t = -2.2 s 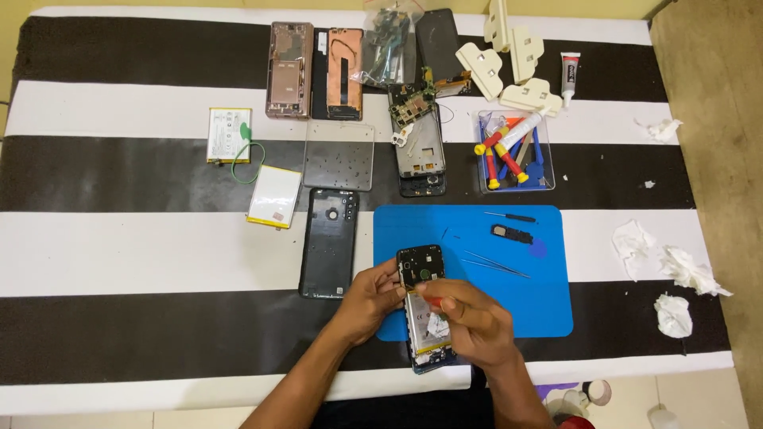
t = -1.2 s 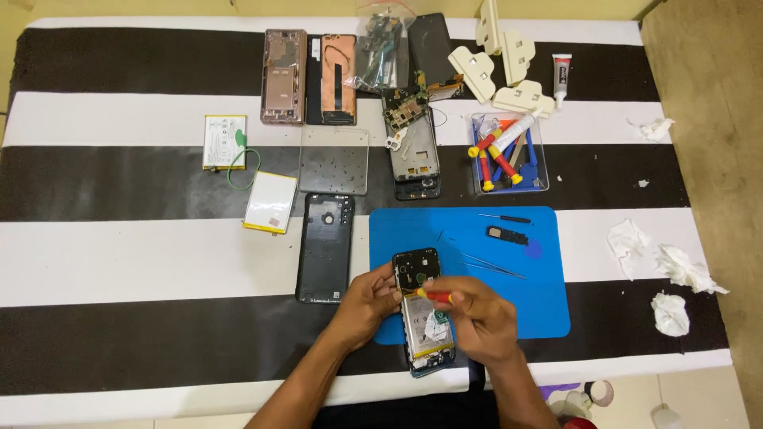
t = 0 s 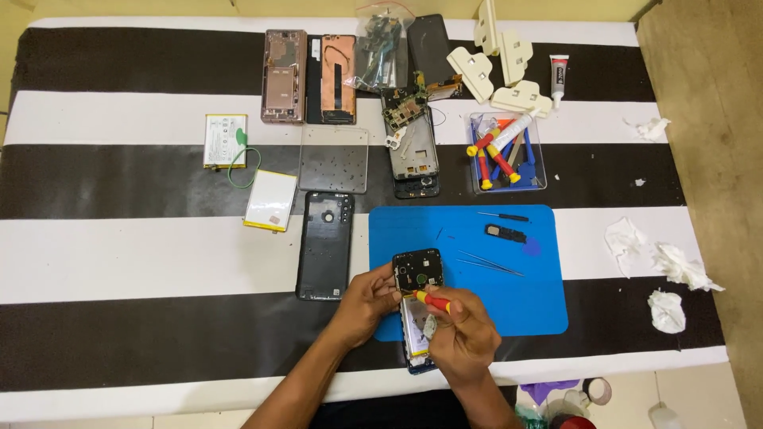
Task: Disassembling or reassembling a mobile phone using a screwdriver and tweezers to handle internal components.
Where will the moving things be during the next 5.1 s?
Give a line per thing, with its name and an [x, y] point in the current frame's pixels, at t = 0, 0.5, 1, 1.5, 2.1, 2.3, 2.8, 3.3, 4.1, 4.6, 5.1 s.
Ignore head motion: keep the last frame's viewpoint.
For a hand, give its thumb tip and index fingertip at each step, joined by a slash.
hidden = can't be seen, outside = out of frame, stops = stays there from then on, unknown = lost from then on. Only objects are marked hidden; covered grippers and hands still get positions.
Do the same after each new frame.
red and yellow screwdriver: [434, 302] [501, 256] [457, 312] stops
metal tweezers: [490, 265] [490, 265] [490, 265] [498, 263] [412, 255] [336, 257] [312, 244] [316, 246] [485, 266] [486, 274] [487, 279]
left hand: [406, 295]/[416, 268] [404, 295]/[417, 273] [396, 284]/[409, 265] [393, 277]/[401, 249] [401, 282]/[400, 244] [400, 281]/[415, 263] [397, 281]/[398, 294] [399, 283]/[397, 298] [394, 283]/[398, 246] stops
right hand: [436, 304]/[449, 296] [515, 255]/[550, 254] [497, 292]/[498, 288] [514, 281]/[517, 272] [415, 263]/[421, 257] [349, 256]/[350, 254] [320, 246]/[321, 243] [320, 246]/[322, 242] [496, 268]/[498, 268] [493, 287]/[493, 282] [485, 294]/[490, 282]

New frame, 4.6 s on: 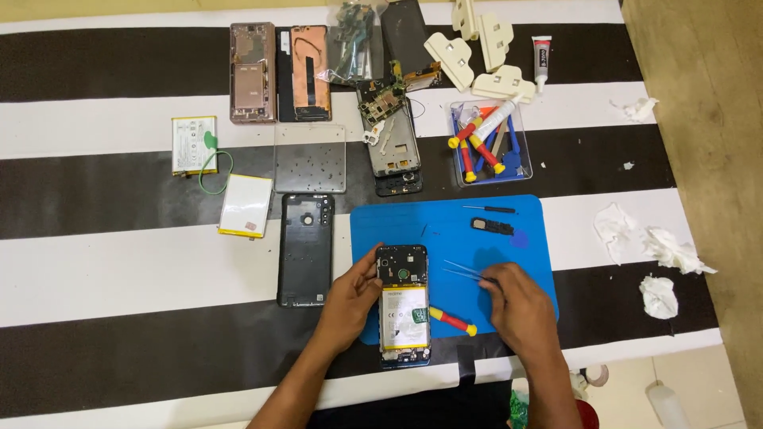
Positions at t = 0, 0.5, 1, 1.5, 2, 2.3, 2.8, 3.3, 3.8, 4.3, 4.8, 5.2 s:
metal tweezers: [473, 274] [475, 280] [465, 280] [465, 290] [465, 279] [467, 281] [469, 283] [463, 278] [475, 280] [472, 283] [463, 289] [463, 289]
right hand: [483, 284]/[483, 278] [476, 291]/[480, 278] [465, 285]/[470, 282] [465, 293]/[468, 291] [465, 284]/[469, 281] [466, 287]/[472, 284] [468, 288]/[474, 286] [461, 284]/[464, 280] [472, 287]/[478, 282] [475, 288]/[476, 285] [463, 293]/[468, 291] [462, 292]/[467, 291]

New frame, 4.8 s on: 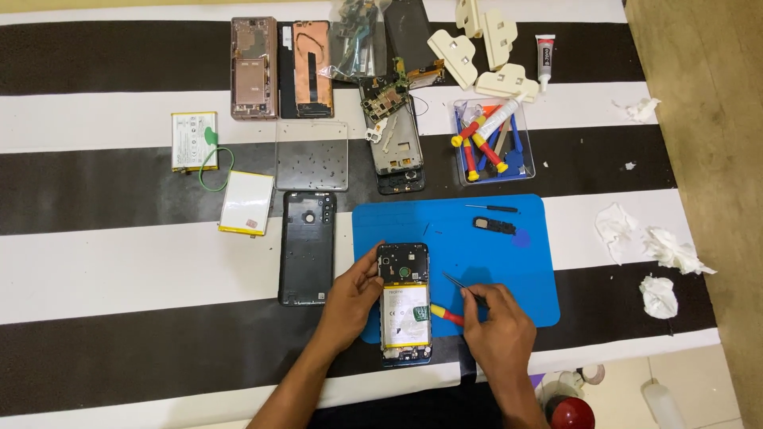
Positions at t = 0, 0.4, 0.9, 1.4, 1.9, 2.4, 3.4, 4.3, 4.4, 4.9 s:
metal tweezers: [464, 288] [463, 288] [462, 287] [396, 280] [377, 283] stops
right hand: [464, 292]/[469, 291] [462, 291]/[468, 290] [466, 293]/[468, 291] [424, 273]/[418, 274] [414, 273]/[410, 276] [412, 275]/[411, 278] stops

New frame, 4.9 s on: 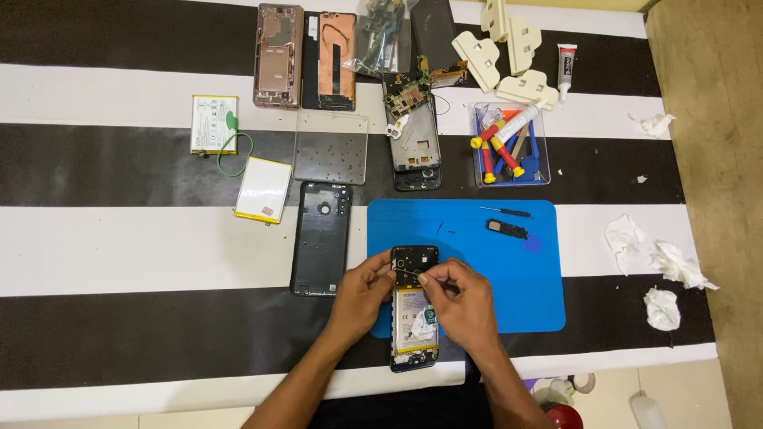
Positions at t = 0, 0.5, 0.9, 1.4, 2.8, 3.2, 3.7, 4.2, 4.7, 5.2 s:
red and yellow screwdriver: hidden hidden hidden hidden [492, 300] [445, 260] [440, 266] [439, 266] [421, 275] [425, 266]
metal tweezers: [415, 274] [416, 276] [416, 276] [417, 277] [509, 277] stops
right hand: [421, 274]/[424, 281] [423, 274]/[423, 280] [423, 275]/[424, 281] [424, 282]/[428, 284] [499, 305]/[503, 292] [452, 260]/[480, 241] [444, 269]/[470, 253] [445, 268]/[470, 252] [417, 284]/[425, 274] [414, 278]/[436, 258]

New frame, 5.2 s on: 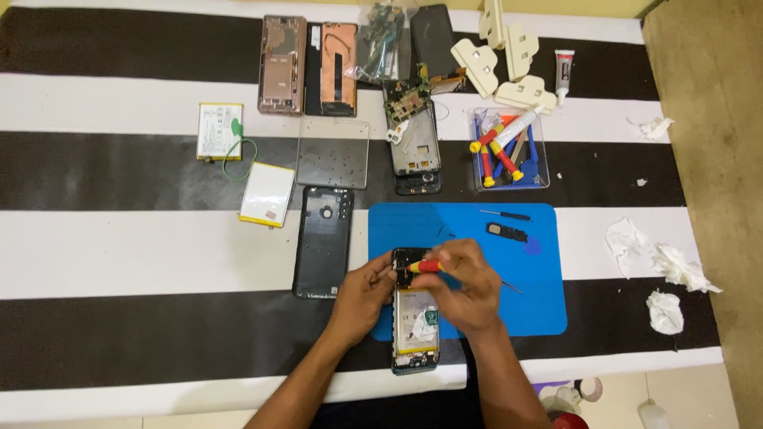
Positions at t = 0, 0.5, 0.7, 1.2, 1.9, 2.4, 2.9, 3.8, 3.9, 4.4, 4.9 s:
red and yellow screwdriver: [426, 267] [422, 270] [423, 267] [419, 272] [418, 274] [491, 269] [499, 278] stops
right hand: [414, 278]/[436, 258] [418, 276]/[427, 268] [418, 278]/[433, 256] [419, 275]/[426, 266] [432, 278]/[432, 272] [496, 268]/[530, 261] [509, 274]/[533, 259] [500, 274]/[524, 256] [499, 274]/[521, 256] [499, 273]/[519, 256] [504, 272]/[529, 256]

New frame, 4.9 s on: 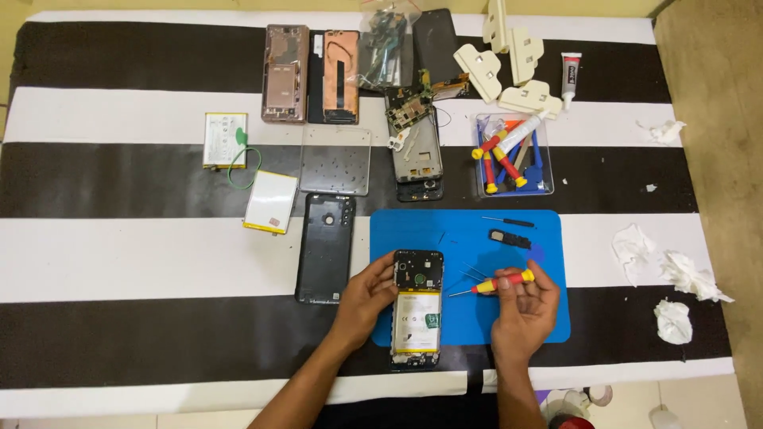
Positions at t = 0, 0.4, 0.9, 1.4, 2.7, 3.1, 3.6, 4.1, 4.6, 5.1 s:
red and yellow screwdriver: [494, 285] [474, 289] [466, 293] stops
metal tweezers: [479, 274] [481, 271] [486, 274] [369, 251] [324, 250] [339, 246] [435, 266] [430, 265] stops
left hand: [398, 287]/[397, 251] [399, 283]/[400, 253] [393, 281]/[395, 252] [400, 290]/[406, 258] [405, 294]/[412, 262] [401, 292]/[412, 266] [401, 291]/[407, 257] stops
right hand: [504, 279]/[530, 263] [488, 281]/[501, 260] [495, 281]/[493, 273] [390, 227]/[384, 238] [337, 231]/[337, 242] [365, 224]/[362, 244] [447, 263]/[441, 265] [443, 261]/[438, 262] stops

